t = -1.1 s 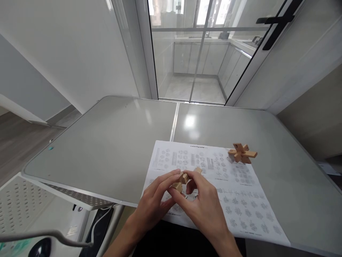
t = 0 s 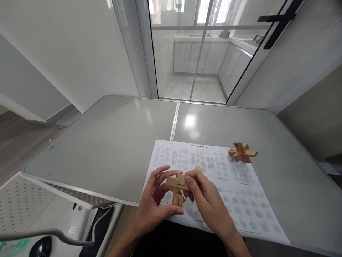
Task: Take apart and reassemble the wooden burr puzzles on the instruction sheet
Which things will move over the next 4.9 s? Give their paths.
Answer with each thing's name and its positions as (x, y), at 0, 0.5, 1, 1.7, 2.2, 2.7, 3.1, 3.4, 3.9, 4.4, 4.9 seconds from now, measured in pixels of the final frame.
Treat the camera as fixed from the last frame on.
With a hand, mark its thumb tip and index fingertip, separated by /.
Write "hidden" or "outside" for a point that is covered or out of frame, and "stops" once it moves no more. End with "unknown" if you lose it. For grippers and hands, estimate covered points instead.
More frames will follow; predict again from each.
light notched wooden block: (178, 197) (176, 194) (166, 179) (173, 183) (172, 185) (177, 187) (178, 187) (178, 188) (175, 190) (173, 197) (182, 203)
light notched wooden block: (177, 183) (176, 179) (165, 171) (171, 174) (171, 175) (176, 176) (176, 177) (176, 179) (175, 179) (176, 186) (179, 194)
light notched wooden block: (198, 169) (198, 169) (195, 176) (189, 184) (183, 184) (183, 182) (182, 183) (182, 186) (178, 186) (174, 192) (182, 198)
left hand: (184, 216)/(169, 168) (181, 209)/(170, 168) (170, 187)/(161, 163) (176, 193)/(165, 165) (176, 195)/(165, 166) (182, 198)/(173, 168) (184, 198)/(175, 167) (182, 202)/(178, 171) (180, 203)/(174, 171) (178, 219)/(171, 173) (185, 222)/(179, 184)
right hand: (187, 175)/(183, 187) (188, 175)/(182, 182) (193, 182)/(198, 164) (180, 189)/(186, 175) (188, 189)/(181, 182) (189, 188)/(182, 178) (190, 188)/(183, 181) (189, 190)/(182, 184) (188, 190)/(183, 177) (183, 193)/(190, 202) (189, 187)/(197, 214)

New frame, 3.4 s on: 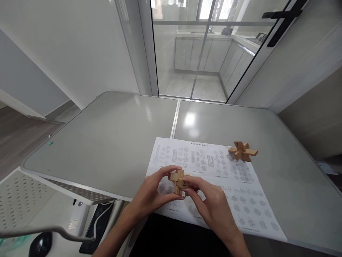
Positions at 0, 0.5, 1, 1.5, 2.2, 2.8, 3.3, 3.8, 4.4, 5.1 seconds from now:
light notched wooden block: (178, 186) (175, 187) (173, 194) (182, 200) (245, 171) stops
light notched wooden block: (176, 176) (175, 177) (176, 183) (179, 191) hidden hidden hidden hidden hidden hidden
light notched wooden block: (182, 183) (177, 183) (174, 189) (182, 195) hidden hidden hidden hidden hidden hidden
left hand: (182, 199)/(178, 168) (179, 200)/(174, 168) (178, 215)/(171, 171) (185, 218)/(179, 181) (160, 172)/(160, 156) (157, 168)/(157, 154) (155, 163)/(154, 150) stops
right hand: (188, 188)/(182, 181) (188, 187)/(183, 175) (183, 190)/(189, 199) (188, 185)/(197, 210) (249, 174)/(247, 189) (233, 185)/(233, 201) stops

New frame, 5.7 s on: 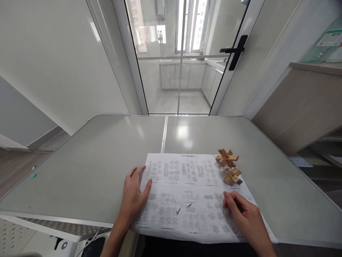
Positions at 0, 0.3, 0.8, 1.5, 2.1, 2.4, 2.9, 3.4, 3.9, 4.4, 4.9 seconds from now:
flat brown slotted wooden piece: (227, 158) (227, 158) (227, 158) (227, 158) (227, 158) (222, 155) (178, 194) (175, 200) (175, 200) (175, 201) (174, 190)
flat brown slotted wooden piece: hidden hidden hidden hidden hidden hidden (178, 192) (176, 194) (176, 194) (169, 196) (166, 196)
flat brown slotted wooden piece: hidden hidden hidden hidden hidden hidden (173, 192) (171, 197) (171, 198) (167, 202) (172, 198)
left hand: (149, 179)/(145, 168) (149, 178)/(146, 167) (149, 179)/(145, 167) (150, 179)/(145, 167) (150, 179)/(146, 167) (150, 179)/(146, 167) (171, 206)/(166, 174) (178, 217)/(176, 180) (178, 218)/(175, 181) (180, 222)/(173, 177) (176, 205)/(174, 180)
right hand: (223, 194)/(227, 209) (223, 193)/(226, 209) (222, 193)/(226, 209) (222, 193)/(226, 209) (234, 157)/(240, 156) (229, 154)/(228, 155) (189, 187)/(187, 184) (184, 192)/(182, 193) (183, 194)/(182, 194) (180, 195)/(177, 196) (177, 196)/(177, 191)

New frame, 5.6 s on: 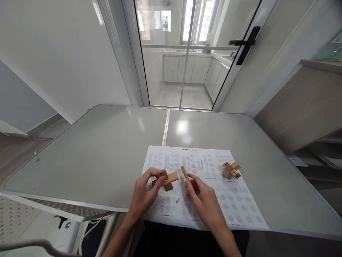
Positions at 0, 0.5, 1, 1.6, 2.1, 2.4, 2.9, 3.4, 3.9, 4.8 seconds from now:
flat brown slotted wooden piece: (185, 175) (177, 177) (179, 179) (179, 179) (179, 179) (179, 179) (179, 179) (182, 181) stops
flat brown slotted wooden piece: (166, 181) (162, 183) (166, 182) (168, 178) (172, 192) (180, 184) (181, 182) (181, 195) (177, 185) (179, 186)
flat brown slotted wooden piece: (169, 178) (165, 176) (166, 177) (175, 183) (167, 178) (148, 160) (165, 178) (167, 184) (170, 187) (175, 188)
left hand: (164, 176)/(163, 180) (157, 170)/(157, 178) (159, 171)/(163, 174) (171, 187)/(175, 183) (161, 180)/(166, 176) (143, 165)/(149, 168) (163, 180)/(161, 187) (170, 185)/(164, 187) (175, 196)/(175, 182) (189, 196)/(185, 169)
right hand: (187, 180)/(184, 174) (180, 184)/(177, 171) (178, 187)/(173, 181) (176, 192)/(174, 199) (177, 197)/(174, 202) (187, 193)/(185, 197) (194, 181)/(193, 183) (186, 202)/(185, 181) (184, 193)/(183, 182) (192, 188)/(188, 185)

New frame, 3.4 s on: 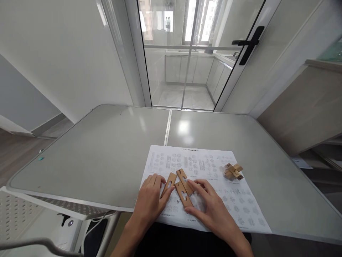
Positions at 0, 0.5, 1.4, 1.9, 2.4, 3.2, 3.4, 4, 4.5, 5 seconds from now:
light notched wooden block: (234, 172) (234, 172) (234, 172) (234, 172) (234, 172) (207, 173) (182, 186) (169, 188) (165, 198) (168, 198)
light notched wooden block: hidden hidden hidden hidden hidden hidden (183, 184) (169, 187) (163, 191) (166, 186)
light notched wooden block: hidden hidden hidden hidden hidden hidden (180, 190) (174, 187) (172, 190) (175, 186)
flat brown slotted wooden piece: (185, 181) (187, 181) (186, 182) (170, 159) (164, 153) stops
flat brown slotted wooden piece: (183, 195) (179, 185) (180, 186) (166, 163) (158, 156) stops
flat brown slotted wooden piece: (169, 183) (172, 187) (176, 188) (164, 174) (153, 160) stops
left hand: (171, 185)/(165, 186) (176, 196)/(177, 182) (191, 196)/(187, 170) (174, 164)/(167, 151) (173, 175)/(172, 157) (169, 196)/(172, 180) (178, 206)/(174, 173) (166, 189)/(175, 182) (161, 182)/(178, 201) (163, 178)/(174, 190)
right hand: (188, 202)/(187, 181) (186, 194)/(185, 182) (194, 189)/(189, 185) (195, 189)/(190, 187) (198, 186)/(193, 184) (212, 178)/(212, 181) (190, 190)/(188, 195) (178, 192)/(173, 192) (177, 193)/(168, 186) (177, 194)/(173, 182)

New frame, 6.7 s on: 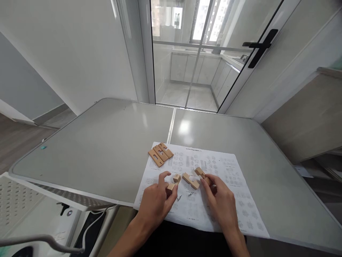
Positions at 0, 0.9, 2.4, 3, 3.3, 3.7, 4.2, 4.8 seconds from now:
light notched wooden block: (173, 183) (180, 187) (147, 173) stops
light notched wooden block: (202, 175) (190, 184) (156, 167) stops
light notched wooden block: (191, 181) (185, 186) (152, 170) stops
left hand: (178, 185)/(173, 175) (193, 194)/(186, 175) (156, 179)/(148, 158) (145, 166)/(139, 169) (141, 168)/(131, 177) (142, 171)/(131, 181) stops
right hand: (203, 180)/(204, 178) (202, 182)/(197, 186) (199, 183)/(196, 188) stops

